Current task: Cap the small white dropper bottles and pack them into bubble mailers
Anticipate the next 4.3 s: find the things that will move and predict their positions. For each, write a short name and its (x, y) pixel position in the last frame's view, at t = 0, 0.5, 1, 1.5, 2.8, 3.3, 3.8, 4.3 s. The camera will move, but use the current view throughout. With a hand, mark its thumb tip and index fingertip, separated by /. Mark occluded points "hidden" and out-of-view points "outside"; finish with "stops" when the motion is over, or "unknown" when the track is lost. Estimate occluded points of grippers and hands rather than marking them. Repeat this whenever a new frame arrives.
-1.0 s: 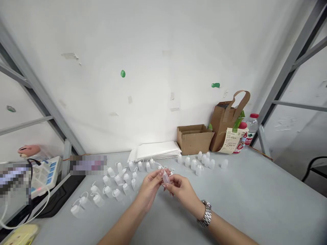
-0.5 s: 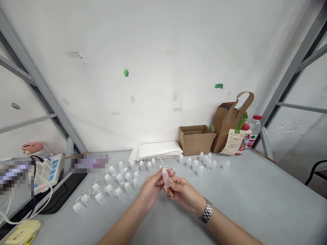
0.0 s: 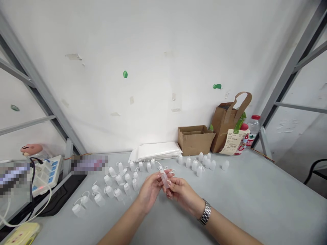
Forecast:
small white dropper bottle: (165, 180) (166, 179) (178, 163) (178, 163) (169, 171) (169, 172) (169, 174) (169, 176)
left hand: (162, 173)/(170, 171) (161, 173)/(171, 169) (162, 180)/(167, 173) (170, 184)/(177, 183) (165, 172)/(164, 168) (165, 172)/(164, 168) (162, 169)/(165, 169) (164, 172)/(164, 170)
right hand: (168, 181)/(166, 191) (169, 182)/(166, 188) (181, 165)/(174, 166) (180, 166)/(173, 166) (172, 170)/(172, 179) (172, 171)/(172, 179) (171, 176)/(168, 176) (173, 169)/(175, 183)

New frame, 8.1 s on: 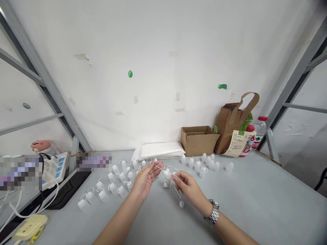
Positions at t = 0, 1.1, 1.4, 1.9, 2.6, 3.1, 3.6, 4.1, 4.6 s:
small white dropper bottle: (171, 176) (172, 175) (172, 175) (172, 176) (236, 176) (217, 176) (213, 174) stops
small white dropper bottle: (229, 167) (229, 167) (229, 167) (229, 167) (229, 167) (229, 167) (229, 167) (236, 159) (180, 171)
white nozzle cap: (166, 173) (167, 172) (168, 172) (168, 172) (235, 171) (218, 172) (214, 171) stops
left hand: (154, 163)/(157, 161) (156, 163)/(164, 163) (159, 165)/(166, 165) (164, 170)/(167, 165) (163, 171)/(164, 166) (164, 175)/(166, 171) (164, 176)/(167, 172) (170, 185)/(173, 186) (167, 173)/(167, 174)
right hand: (172, 175)/(175, 183) (173, 175)/(176, 184) (172, 175)/(176, 184) (172, 175)/(176, 184) (234, 180)/(228, 177) (212, 176)/(220, 181) (235, 173)/(238, 163) (230, 158)/(231, 158) (179, 167)/(178, 168)

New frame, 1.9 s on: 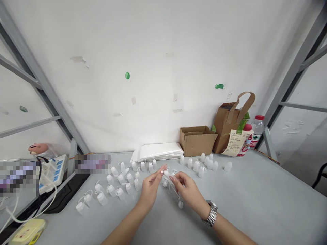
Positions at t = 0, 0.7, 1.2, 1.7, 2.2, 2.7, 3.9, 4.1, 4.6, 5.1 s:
small white dropper bottle: (170, 176) (233, 175) (215, 176) (211, 174) stops
small white dropper bottle: (228, 166) (228, 166) (228, 166) (228, 166) (233, 158) (178, 171) (173, 177) (172, 178) (170, 178) (172, 180)
white nozzle cap: (166, 173) (232, 170) (216, 172) (212, 171) stops
left hand: (162, 171)/(166, 166) (161, 172)/(163, 167) (162, 176)/(165, 172) (163, 177)/(166, 173) (169, 185)/(172, 186) (166, 173)/(165, 175) (167, 174)/(168, 174) (168, 175)/(167, 172) (165, 173)/(170, 171) (166, 174)/(170, 170)
right hand: (171, 176)/(175, 185) (232, 179)/(226, 176) (211, 176)/(218, 181) (234, 172)/(236, 162) (227, 157)/(229, 157) (178, 168)/(177, 168) (171, 181)/(175, 182) (170, 180)/(175, 181) (166, 184)/(168, 183) (171, 183)/(175, 183)

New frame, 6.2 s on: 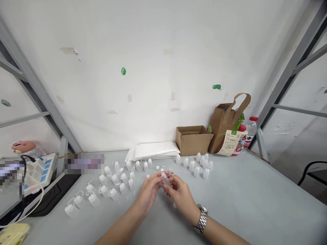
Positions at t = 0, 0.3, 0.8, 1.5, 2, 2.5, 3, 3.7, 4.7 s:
thin white cap tether: hidden (162, 170) (163, 170) (158, 181) (160, 183) (158, 169) (162, 167) (160, 167) (170, 175)

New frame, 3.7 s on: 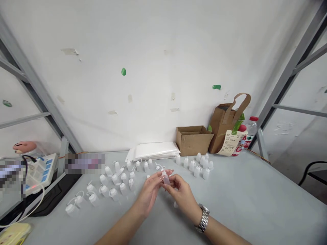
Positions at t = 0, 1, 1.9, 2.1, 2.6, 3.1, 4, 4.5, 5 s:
small white dropper bottle: (166, 178) (167, 181) (167, 180) (167, 179) (165, 177) (163, 183) (166, 179) (167, 178) (174, 170)
thin white cap tether: (160, 167) (171, 175) (170, 172) (167, 171) (160, 166) (162, 173) (159, 164) (159, 166) (172, 161)
left hand: (164, 176)/(169, 172) (163, 177)/(170, 172) (163, 178)/(170, 171) (162, 177)/(170, 172) (160, 176)/(169, 171) (162, 177)/(170, 170) (165, 177)/(168, 168) (162, 176)/(168, 167) (162, 184)/(163, 177)
right hand: (164, 183)/(165, 183) (166, 185)/(166, 187) (166, 185)/(169, 187) (164, 184)/(169, 186) (163, 184)/(167, 187) (162, 192)/(166, 192) (164, 184)/(164, 183) (164, 183)/(166, 183) (171, 174)/(172, 174)

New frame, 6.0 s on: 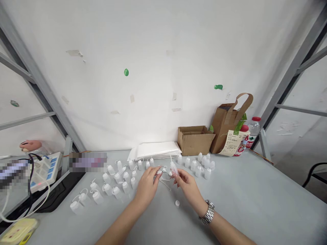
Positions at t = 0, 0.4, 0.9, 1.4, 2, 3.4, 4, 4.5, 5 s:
small white dropper bottle: (174, 169) (165, 178) stops
thin white cap tether: (171, 160) (156, 165) (157, 164) (165, 179) (165, 180) (156, 182) (165, 164) (155, 170) (157, 167)
left hand: (161, 173)/(164, 168) (159, 167)/(161, 167) (161, 170)/(161, 170) (162, 171)/(163, 170) (163, 171)/(164, 170) (162, 171)/(161, 168) (166, 173)/(164, 164) (153, 163)/(157, 163) (156, 166)/(161, 165)
right hand: (173, 172)/(170, 172) (168, 179)/(167, 190) (166, 180)/(165, 181) (172, 175)/(168, 185) (172, 175)/(170, 186) (167, 180)/(169, 184) (172, 172)/(169, 185) (169, 175)/(169, 189) (170, 176)/(168, 186)

